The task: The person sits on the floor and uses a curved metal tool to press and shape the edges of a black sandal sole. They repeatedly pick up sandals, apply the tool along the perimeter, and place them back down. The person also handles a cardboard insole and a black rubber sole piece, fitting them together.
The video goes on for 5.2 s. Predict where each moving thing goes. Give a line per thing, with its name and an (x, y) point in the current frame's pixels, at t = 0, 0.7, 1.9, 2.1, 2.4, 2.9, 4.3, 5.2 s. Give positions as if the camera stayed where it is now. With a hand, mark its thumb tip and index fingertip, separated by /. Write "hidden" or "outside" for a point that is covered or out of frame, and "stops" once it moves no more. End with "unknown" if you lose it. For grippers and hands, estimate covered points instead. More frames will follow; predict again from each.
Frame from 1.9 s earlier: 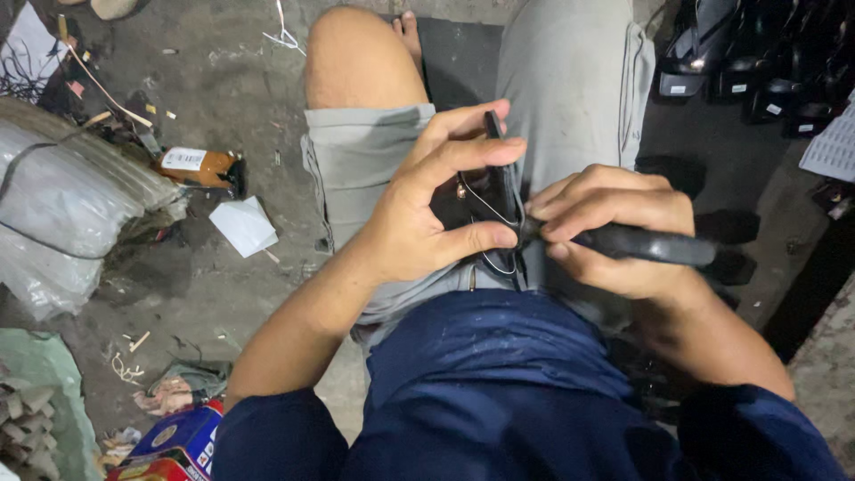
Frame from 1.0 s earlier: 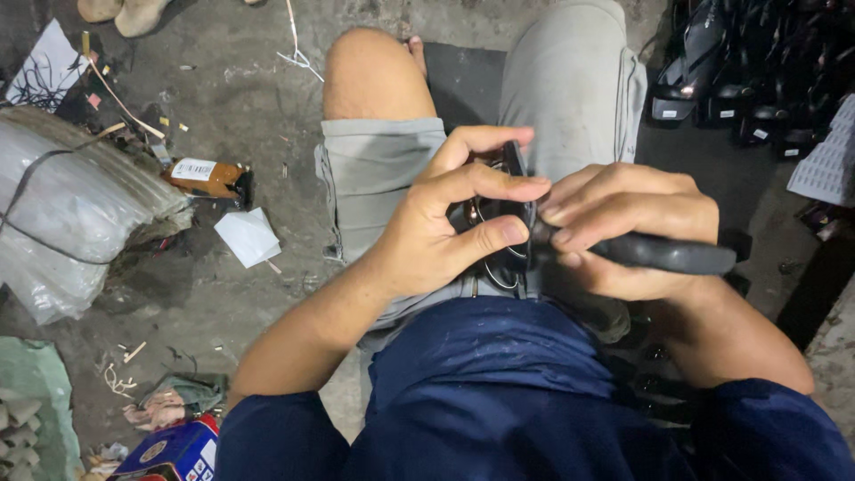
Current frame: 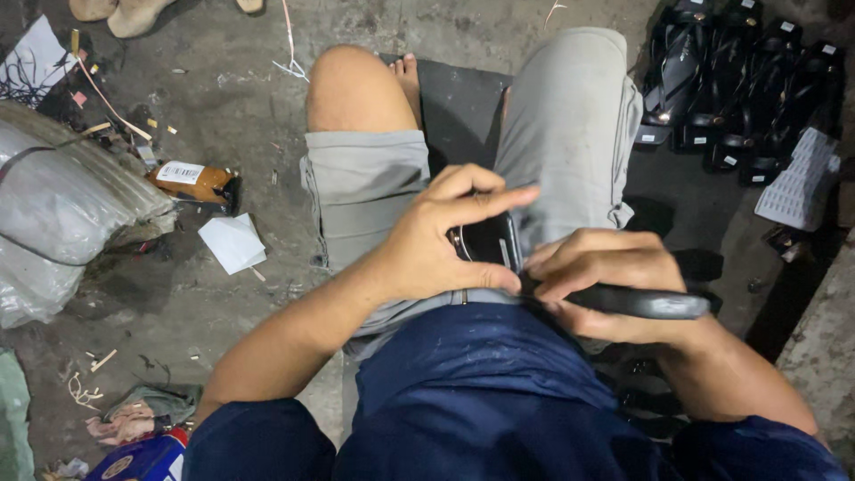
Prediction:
black thong sandal: (492, 243) (486, 279) (495, 288) (487, 253) (472, 231) (486, 254) (497, 256) (485, 280)
black-handled hammer: (621, 299) (590, 322) (613, 327) (591, 327) (581, 348) (596, 351) (624, 342) (625, 315)
left hand: (511, 295)/(531, 195) (503, 311)/(523, 251) (525, 299)/(528, 266) (514, 265)/(477, 174) (498, 295)/(452, 161) (509, 332)/(484, 181) (503, 335)/(493, 189) (513, 299)/(523, 151)
right hand: (563, 305)/(557, 297) (539, 322)/(540, 314) (551, 322)/(560, 276) (543, 288)/(557, 268) (524, 343)/(532, 308) (533, 335)/(538, 327) (565, 344)/(563, 333) (561, 320)/(563, 304)

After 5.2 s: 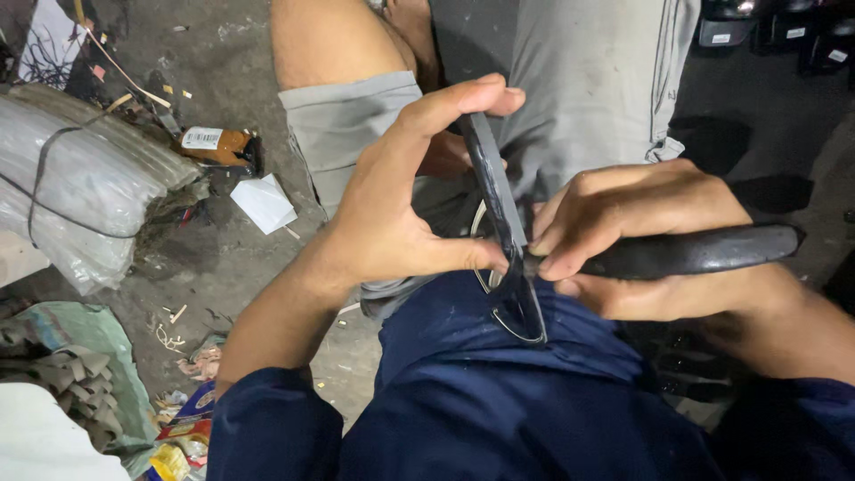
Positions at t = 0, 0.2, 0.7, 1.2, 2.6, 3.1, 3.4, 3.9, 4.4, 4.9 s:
black thong sandal: (502, 227) (503, 224) (510, 226) (500, 231) (603, 60) outside outside outside outside outside
black-handled hammer: (668, 254) (660, 238) (664, 202) (570, 226) (571, 211) stops
left hand: (507, 270)/(483, 91) (502, 259)/(480, 99) (497, 226)/(477, 111) (485, 243)/(456, 129) (504, 30)/outside outside outside outside outside outside
right hand: (568, 288)/(567, 271) (567, 269)/(569, 251) (563, 239)/(561, 221) (592, 240)/(571, 206) (774, 117)/(723, 113) (643, 86)/(635, 98) (599, 119)/(607, 119) (589, 42)/outside outside (762, 59)/(695, 30)

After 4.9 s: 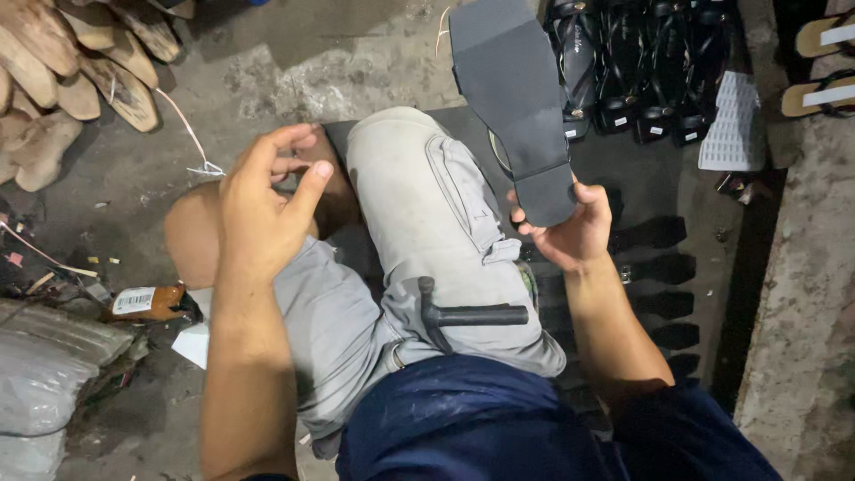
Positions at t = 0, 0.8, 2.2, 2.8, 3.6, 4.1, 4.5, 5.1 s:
black thong sandal: (516, 107) (538, 60) stops
stack of black rubber soles: (590, 188) (590, 188) (590, 188) (590, 188) (595, 189) (571, 177) (284, 282) (340, 312)
left hand: (323, 169)/(303, 130) (329, 159)/(309, 118) (287, 185)/(263, 146) (248, 194)/(226, 158) (321, 184)/(297, 147) (324, 193)/(298, 149) outside/(213, 455) (311, 356)/(271, 311)
right hand: (581, 183)/(530, 160) (496, 187)/(503, 167) (708, 144)/(695, 149) (714, 104)/(709, 100) (574, 175)/(560, 190) (556, 175)/(559, 186) (431, 272)/(404, 224) (425, 281)/(395, 228)

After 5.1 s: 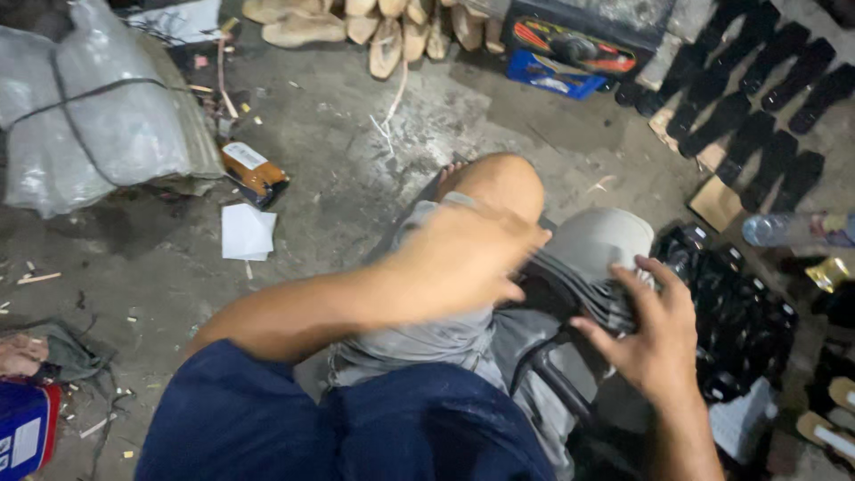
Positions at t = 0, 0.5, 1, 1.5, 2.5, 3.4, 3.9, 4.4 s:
stack of black rubber soles: (574, 287) (598, 97) (585, 16) (588, 11) (589, 42) (579, 52) stops
left hand: (518, 298)/(529, 248) (537, 71)/(525, 58) (524, 7)/outside outside/(625, 10) (552, 45)/outside (561, 47)/outside outside outside
right hand: (583, 326)/(622, 274) (683, 119)/(708, 100) (658, 16)/outside (644, 3)/outside (638, 40)/outside (616, 66)/(659, 17) (637, 51)/(658, 22) outside

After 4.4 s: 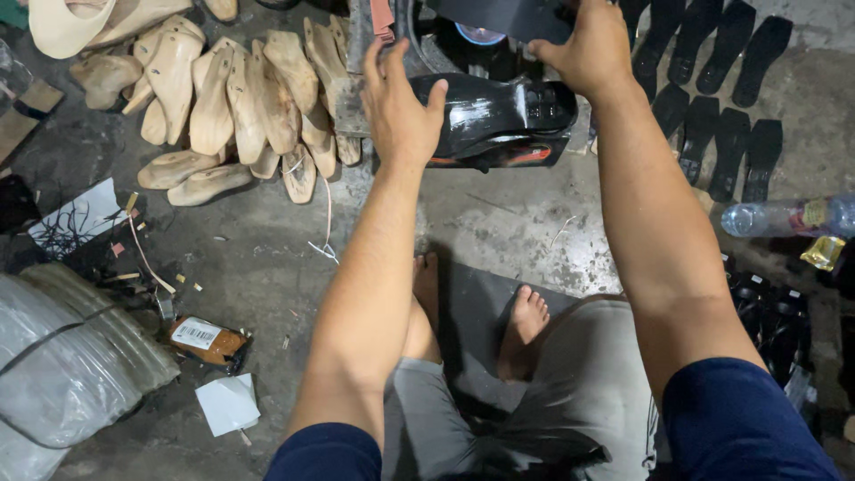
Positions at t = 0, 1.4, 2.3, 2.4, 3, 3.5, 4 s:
black rubber sole piece: (508, 16) (466, 35) (415, 50) (417, 63) (501, 375) (473, 393) (626, 415)
left hand: (441, 86)/(402, 41) (424, 90)/(407, 67) (396, 87)/(377, 59) (408, 95)/(390, 62) (499, 353)/(492, 359) (457, 343)/(464, 321) (729, 476)/(724, 443)
right hand: (538, 48)/outside (489, 204)/(509, 142) (493, 202)/(504, 159) (539, 197)/(558, 158) (783, 416)/(772, 408) outside outside

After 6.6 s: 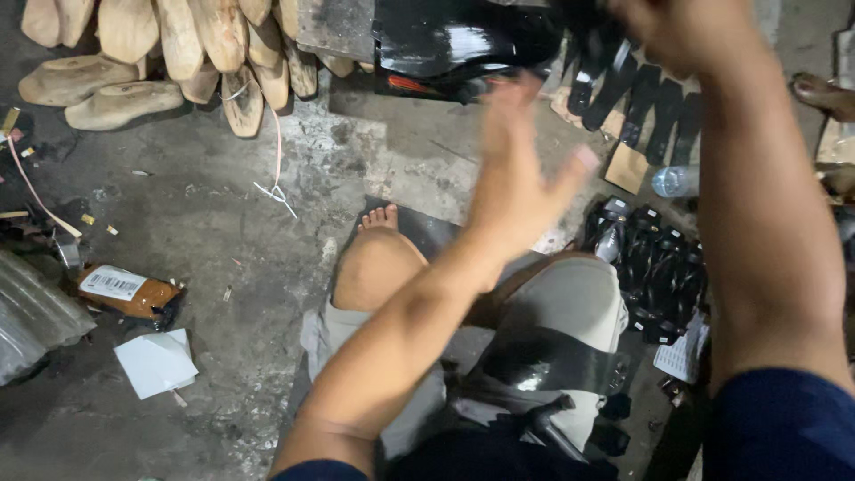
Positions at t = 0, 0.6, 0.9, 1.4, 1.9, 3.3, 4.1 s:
black rubber sole piece: (548, 361) (548, 361) (548, 361) (548, 361) (548, 361) (575, 322) (553, 413)
cardboard insole with black straps: (594, 27) (522, 404) (531, 426) (547, 425) (546, 417) (530, 403) (562, 445)
left hand: (585, 162)/(519, 89) (546, 365)/(544, 332) (552, 384)/(548, 354) (559, 386)/(548, 367) (538, 417)/(517, 412) (522, 354)/(523, 310) (527, 420)/(571, 380)
right hand: (618, 44)/(623, 43) (571, 382)/(541, 362) (562, 397)/(546, 392) (570, 381)/(562, 382) (569, 372)/(557, 373) (663, 364)/(658, 362) (597, 422)/(598, 387)

